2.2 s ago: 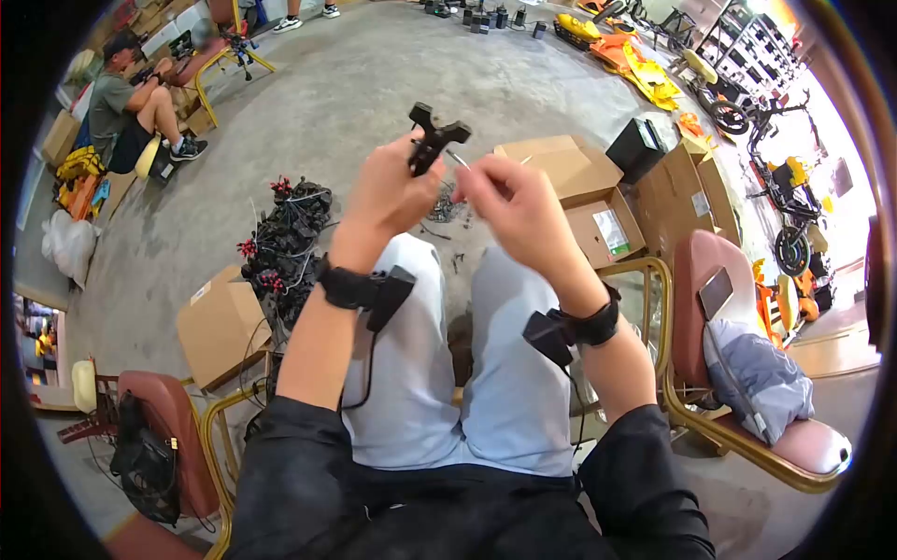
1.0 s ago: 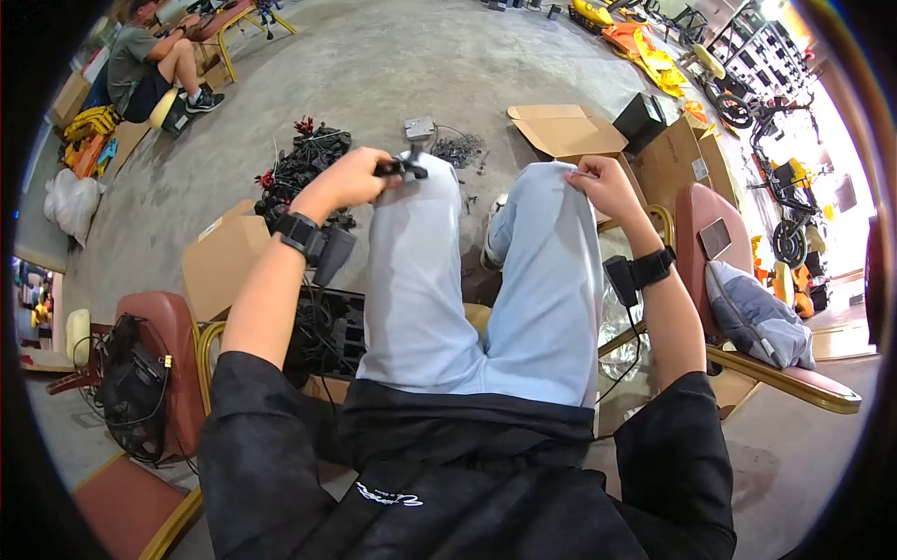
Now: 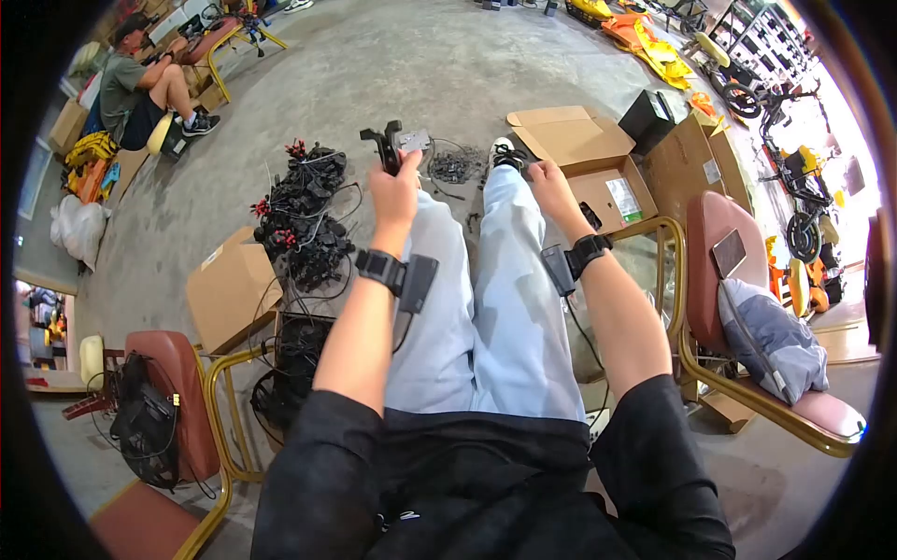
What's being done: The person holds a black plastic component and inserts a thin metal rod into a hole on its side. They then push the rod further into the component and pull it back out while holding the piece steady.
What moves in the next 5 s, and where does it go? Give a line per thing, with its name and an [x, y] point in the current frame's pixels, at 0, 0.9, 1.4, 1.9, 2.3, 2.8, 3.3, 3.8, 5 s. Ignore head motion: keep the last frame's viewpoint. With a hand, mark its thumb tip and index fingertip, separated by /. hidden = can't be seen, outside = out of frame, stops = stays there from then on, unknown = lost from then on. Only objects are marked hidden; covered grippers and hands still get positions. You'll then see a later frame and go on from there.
black plastic clamp bracket: [385, 147] [461, 183] [428, 195] [442, 198] [420, 194] [441, 195] stops
thin metal rod (L-shaped hex key): [530, 167] [494, 181] [466, 200] [479, 214] [467, 203] [474, 200] [470, 202] [467, 203] [475, 204]
left hand: [414, 152]/[414, 168] [474, 194]/[470, 192] [441, 208]/[445, 205] [454, 208]/[452, 206] [437, 211]/[439, 202] [453, 207]/[453, 200] [453, 205]/[433, 178] [449, 207]/[450, 186] [455, 209]/[454, 191]
right hand: [531, 168]/[534, 173] [494, 167]/[481, 188] [470, 195]/[457, 211] [478, 199]/[464, 218] [467, 203]/[455, 209] [474, 198]/[463, 216] [473, 200]/[467, 210] [471, 201]/[462, 216] [478, 201]/[467, 218]

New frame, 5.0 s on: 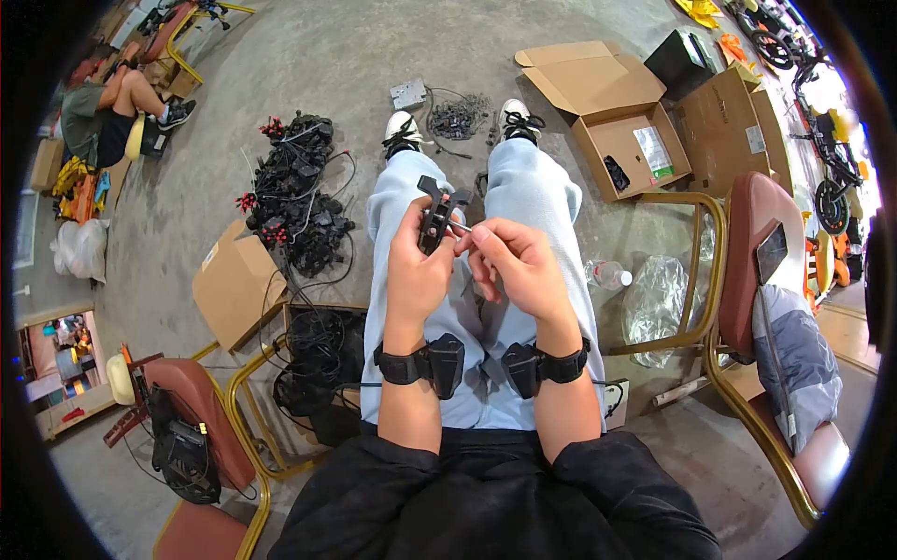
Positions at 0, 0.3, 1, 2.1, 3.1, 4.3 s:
right hand: [479, 232]/[466, 254] [481, 232]/[474, 234] [480, 229]/[464, 240] [488, 225]/[466, 246] [484, 227]/[467, 240] [484, 228]/[466, 236]

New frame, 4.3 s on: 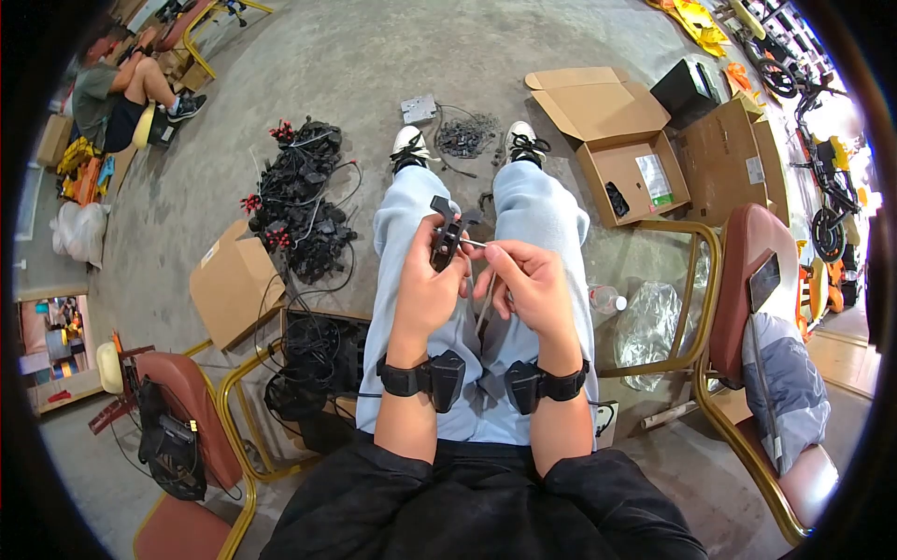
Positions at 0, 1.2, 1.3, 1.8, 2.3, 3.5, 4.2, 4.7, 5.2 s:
right hand: [492, 251]/[474, 257] [490, 251]/[475, 256] [488, 251]/[476, 247] [493, 249]/[474, 254] [492, 248]/[481, 240] [492, 250]/[477, 250] [490, 253]/[476, 249] [495, 248]/[477, 257] [495, 251]/[474, 266]

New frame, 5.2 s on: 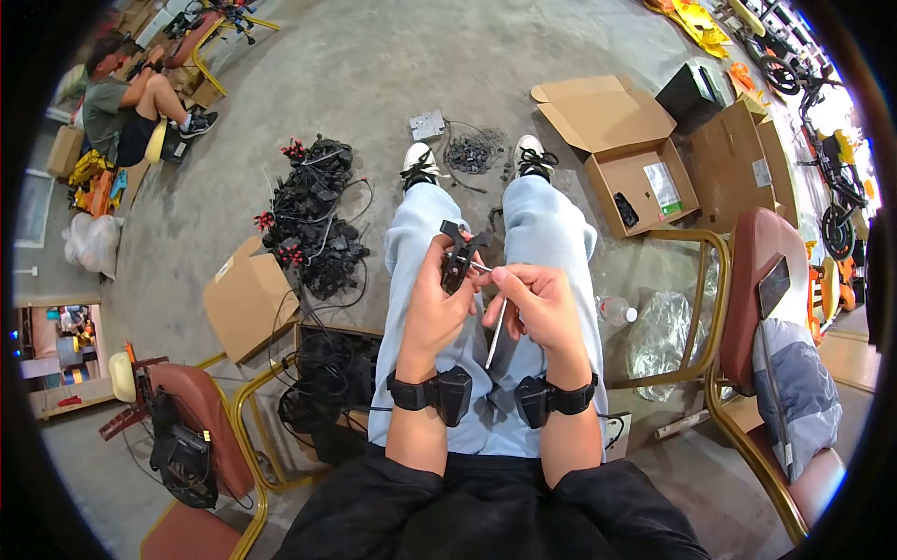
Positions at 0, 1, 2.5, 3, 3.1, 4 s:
thin metal rod (L-shaped hex key): [500, 290] [493, 271] [497, 275] [488, 273] [488, 271] [502, 282]

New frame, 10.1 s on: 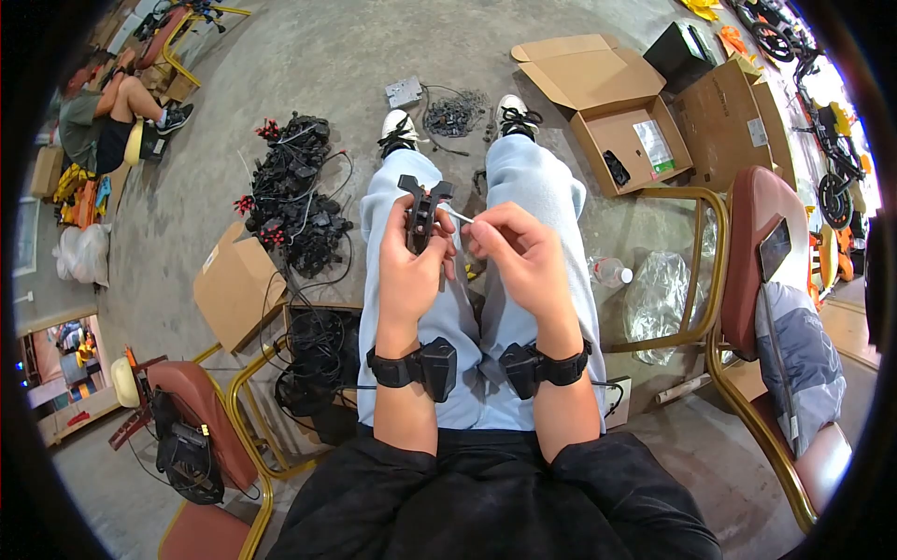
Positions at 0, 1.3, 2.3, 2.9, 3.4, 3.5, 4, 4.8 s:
thin metal rod (L-shaped hex key): [469, 223] [473, 233] [483, 245] [481, 247] [474, 225] [473, 229] [482, 242] [479, 241]

